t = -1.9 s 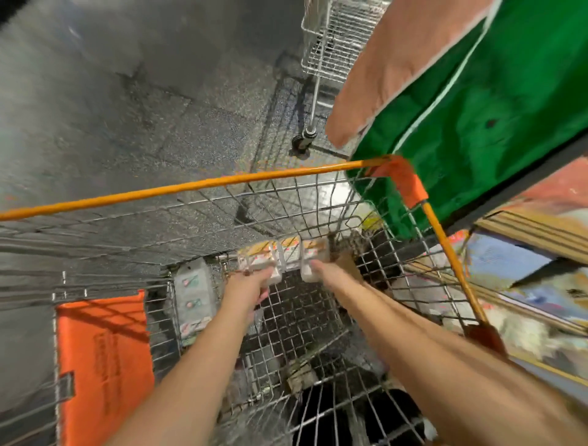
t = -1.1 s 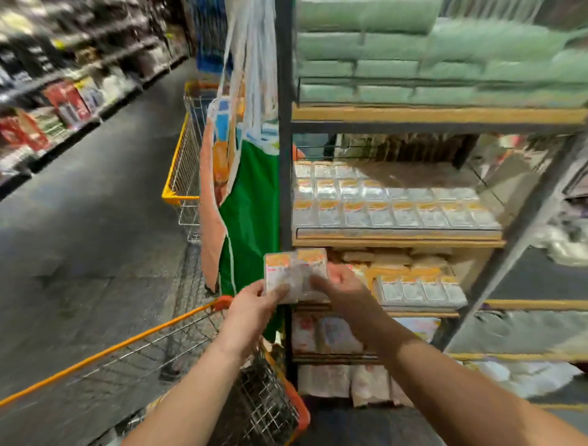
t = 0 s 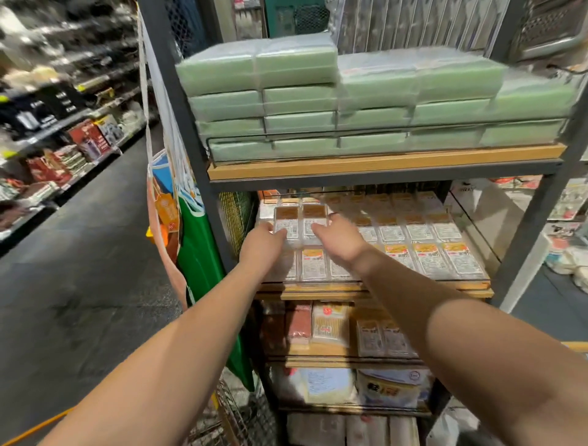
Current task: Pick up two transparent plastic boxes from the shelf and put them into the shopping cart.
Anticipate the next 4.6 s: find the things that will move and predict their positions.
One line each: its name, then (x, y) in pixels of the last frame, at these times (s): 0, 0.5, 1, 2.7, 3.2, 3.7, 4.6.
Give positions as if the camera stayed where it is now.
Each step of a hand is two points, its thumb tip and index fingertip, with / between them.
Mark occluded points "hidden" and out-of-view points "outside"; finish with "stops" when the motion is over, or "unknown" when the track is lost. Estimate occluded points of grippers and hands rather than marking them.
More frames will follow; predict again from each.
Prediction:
small clear plastic box with orange label: (287, 223) (274, 214) (268, 203) hidden hidden hidden hidden
small clear plastic box with orange label: (314, 222) (299, 213) (290, 202) hidden hidden hidden hidden
small clear plastic box with orange label: outside outside outside outside outside outside (85, 433)
small clear plastic box with orange label: (162, 441) (162, 441) (162, 441) (162, 441) (162, 441) (164, 443) (123, 412)
left hand: (283, 227)/(270, 225) (282, 237)/(276, 224) (274, 234)/(270, 210) outside unknown
right hand: (314, 223)/(326, 219) (302, 232)/(305, 222) (305, 224)/(295, 209) outside outside/(183, 443) (173, 445)/outside (129, 419)/(151, 422)

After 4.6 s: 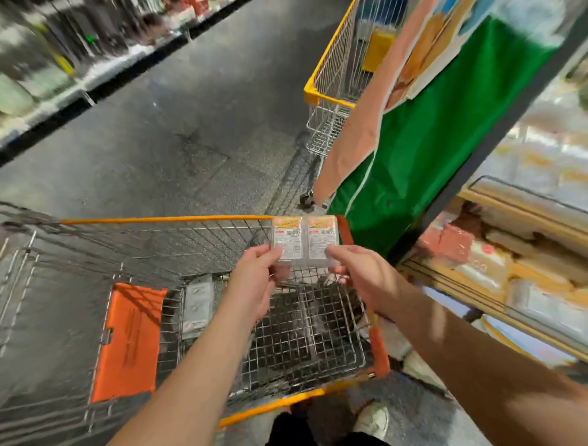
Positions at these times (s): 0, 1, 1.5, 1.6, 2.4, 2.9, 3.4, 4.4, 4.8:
small clear plastic box with orange label: (288, 240) (584, 156) (535, 130) (543, 128) (538, 107) stops
small clear plastic box with orange label: (322, 240) outside (577, 144) (587, 142) (578, 117) stops
small clear plastic box with orange label: (261, 279) (261, 279) (261, 279) (261, 279) (261, 279) (261, 279) (261, 279) (259, 284) (261, 293)
large translucent pack with green base: (198, 307) (198, 307) (198, 307) (198, 307) (198, 307) (198, 307) (198, 307) (203, 301) (209, 310)
left hand: (279, 250)/(280, 247) outside/(560, 146) (547, 129)/(529, 127) (556, 144)/(543, 134) (555, 149)/(546, 133) (397, 218)/(409, 216) (196, 308)/(199, 305) (220, 310)/(199, 319) (220, 317)/(214, 323)
right hand: (327, 248)/(327, 260) outside outside outside outside/(576, 127) (425, 245)/(417, 229) (242, 308)/(242, 308) (260, 290)/(270, 292) (258, 295)/(270, 299)

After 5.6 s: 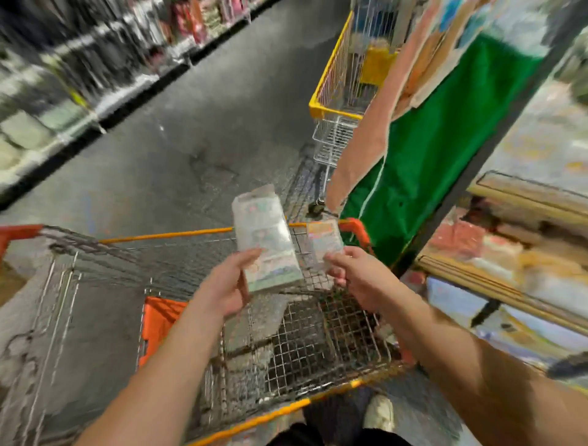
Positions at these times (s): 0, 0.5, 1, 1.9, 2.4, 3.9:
small clear plastic box with orange label: (324, 244) (493, 196) (512, 147) outside hidden hidden
large translucent pack with green base: (266, 241) (391, 180) (418, 165) (579, 81) hidden outside
left hand: (264, 255)/(273, 253) (404, 190)/(393, 189) (434, 170)/(430, 172) outside unknown
right hand: (321, 257)/(320, 257) (488, 208)/(481, 214) (518, 144)/(537, 146) outside unknown

